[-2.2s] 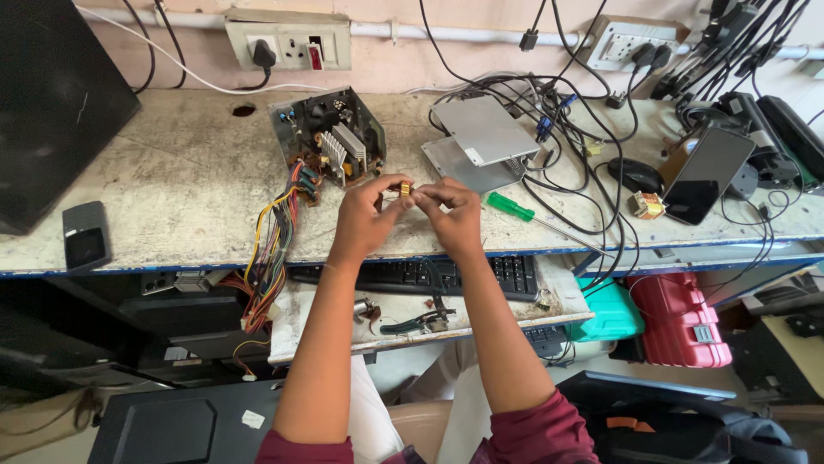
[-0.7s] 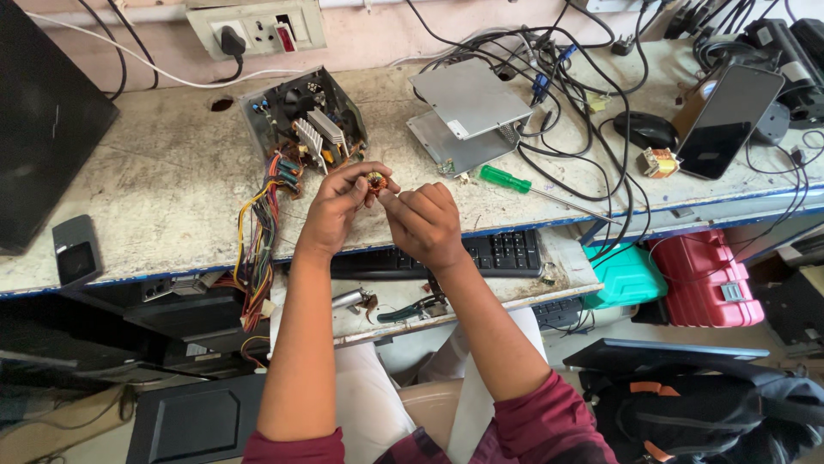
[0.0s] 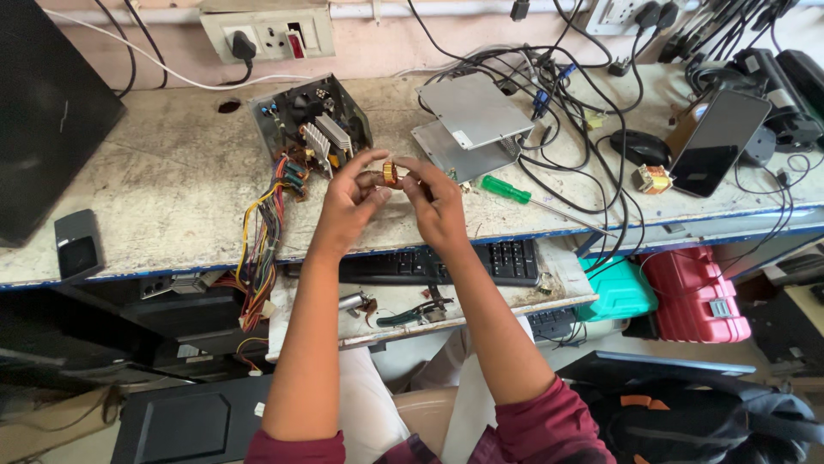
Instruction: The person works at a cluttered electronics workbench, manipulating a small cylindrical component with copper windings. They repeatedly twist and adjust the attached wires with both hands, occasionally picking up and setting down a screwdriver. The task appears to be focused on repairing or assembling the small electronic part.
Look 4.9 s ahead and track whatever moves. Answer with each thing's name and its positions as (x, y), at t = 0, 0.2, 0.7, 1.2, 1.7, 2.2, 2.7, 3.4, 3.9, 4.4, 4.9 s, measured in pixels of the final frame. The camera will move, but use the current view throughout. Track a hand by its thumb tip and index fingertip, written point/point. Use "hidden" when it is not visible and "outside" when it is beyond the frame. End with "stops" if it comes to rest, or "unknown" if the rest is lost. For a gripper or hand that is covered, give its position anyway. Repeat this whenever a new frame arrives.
small copper-wound toroidal coil: (391, 174) (392, 178) (394, 175) (403, 176) (436, 165) (431, 168) (435, 169) (436, 164) (412, 188) (400, 187) (403, 186)
left hand: (390, 194)/(387, 154) (387, 191)/(386, 152) (379, 179)/(387, 163) (383, 183)/(385, 166) (423, 220)/(430, 202) (440, 260)/(434, 223) (466, 308)/(441, 265) (395, 246)/(396, 239) (417, 202)/(417, 169) (413, 204)/(401, 182) (405, 197)/(406, 172)
right hand: (404, 178)/(398, 158) (387, 198)/(393, 166) (402, 184)/(395, 163) (396, 186)/(398, 164) (438, 169)/(431, 154) (445, 167)/(424, 159) (448, 167)/(430, 157) (454, 160)/(428, 158) (425, 177)/(406, 178) (416, 198)/(416, 184) (418, 193)/(418, 194)

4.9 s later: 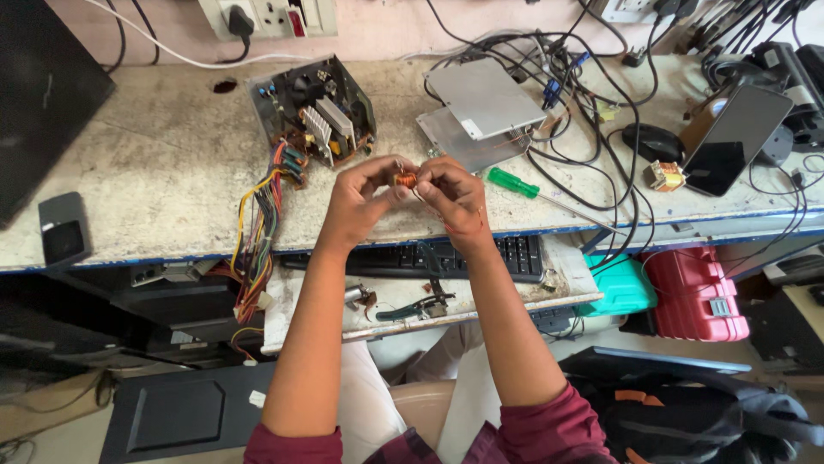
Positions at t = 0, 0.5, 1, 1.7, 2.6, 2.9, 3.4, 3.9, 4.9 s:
left hand: (409, 191)/(409, 164) (396, 180)/(399, 171) (398, 187)/(406, 170) (390, 180)/(396, 165) (399, 186)/(402, 185) (394, 185)/(388, 185) (395, 184)/(382, 181) (395, 181)/(380, 178) (408, 192)/(402, 190)
right hand: (422, 186)/(422, 187) (427, 179)/(424, 182) (420, 190)/(422, 180) (421, 178)/(421, 160) (415, 181)/(415, 177) (418, 181)/(410, 173) (408, 203)/(410, 175) (399, 193)/(405, 186) (427, 175)/(437, 172)

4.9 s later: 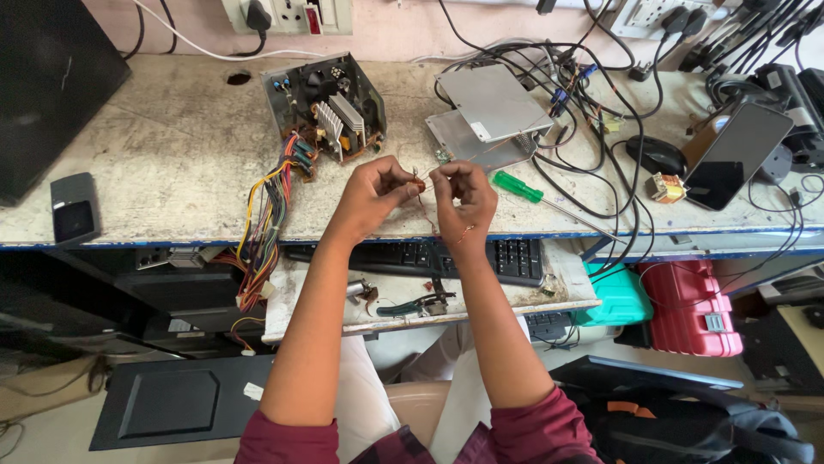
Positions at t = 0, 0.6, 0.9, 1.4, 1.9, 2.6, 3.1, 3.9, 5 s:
left hand: (416, 189)/(411, 187) (416, 192)/(409, 185) (412, 180)/(408, 175) (408, 176)/(408, 166) (402, 176)/(402, 172) (401, 175)/(401, 172) (405, 178)/(405, 175) (403, 173)/(409, 166) (405, 174)/(410, 167)
right hand: (436, 174)/(445, 172) (427, 148)/(429, 138) (426, 142)/(427, 133) (431, 172)/(436, 175) (423, 168)/(424, 172) (424, 177)/(421, 177) (421, 178)/(416, 178) (425, 175)/(422, 177) (423, 180)/(432, 163)

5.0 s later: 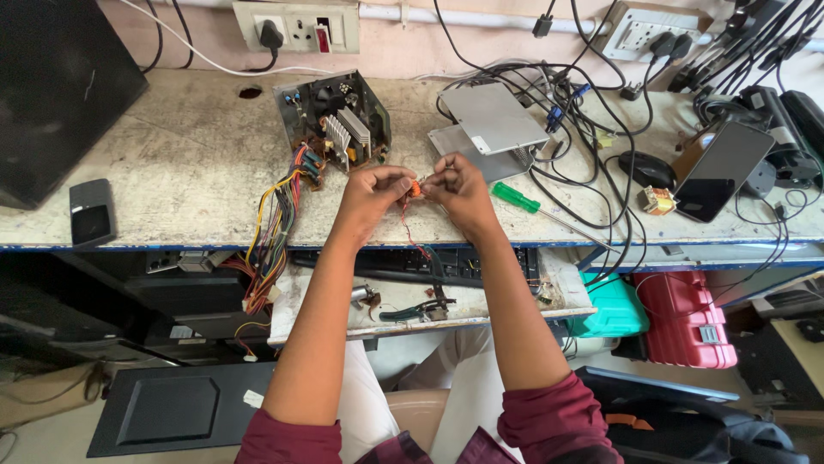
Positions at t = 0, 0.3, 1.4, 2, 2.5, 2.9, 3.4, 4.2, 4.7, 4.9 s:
left hand: (409, 182)/(413, 176) (409, 179)/(412, 174) (412, 183)/(416, 178) (412, 182)/(417, 177) (413, 188)/(417, 176) (419, 197)/(418, 173) (417, 196)/(413, 169) (409, 191)/(418, 176) stops
right hand: (425, 189)/(435, 172) (429, 182)/(435, 177) (429, 184)/(424, 168) (428, 182)/(438, 186) (447, 174)/(456, 170) (449, 175)/(465, 179) (442, 177)/(431, 173) (423, 192)/(422, 187) (431, 186)/(446, 167) (423, 192)/(443, 171)

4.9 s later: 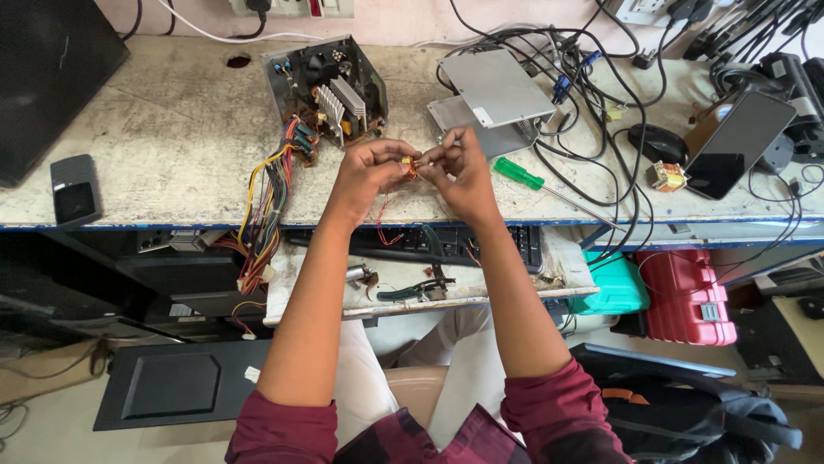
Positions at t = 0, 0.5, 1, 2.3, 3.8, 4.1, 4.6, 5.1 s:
right hand: (423, 168)/(444, 146) (434, 163)/(440, 149) (434, 164)/(451, 148) (419, 176)/(419, 164) (418, 200)/(418, 190) (400, 207)/(445, 194) (428, 176)/(451, 173) (440, 173)/(463, 163)

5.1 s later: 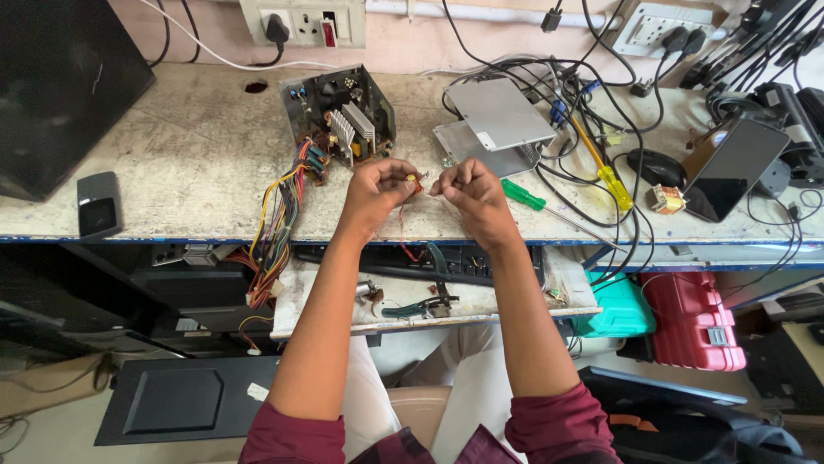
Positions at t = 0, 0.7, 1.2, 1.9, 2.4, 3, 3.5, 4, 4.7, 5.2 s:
small copper-wound toroidal coil: (415, 183) (414, 182) (416, 183) (417, 185) (419, 189) (414, 177) (387, 187) (388, 188) (414, 177) (409, 190)
left hand: (412, 184)/(414, 173) (413, 186)/(415, 172) (409, 184)/(417, 171) (413, 185)/(417, 174) (413, 185)/(417, 176) (481, 257)/(504, 240) (521, 258)/(553, 244) (516, 256)/(547, 247) (410, 143)/(412, 147) (411, 178)/(415, 181)
right hand: (444, 192)/(467, 182) (456, 177)/(456, 168) (439, 177)/(440, 178) (426, 197)/(438, 172) (418, 206)/(427, 186) (414, 186)/(416, 179) (392, 201)/(392, 196) (390, 196)/(394, 189) (422, 192)/(419, 179) (412, 200)/(415, 186)

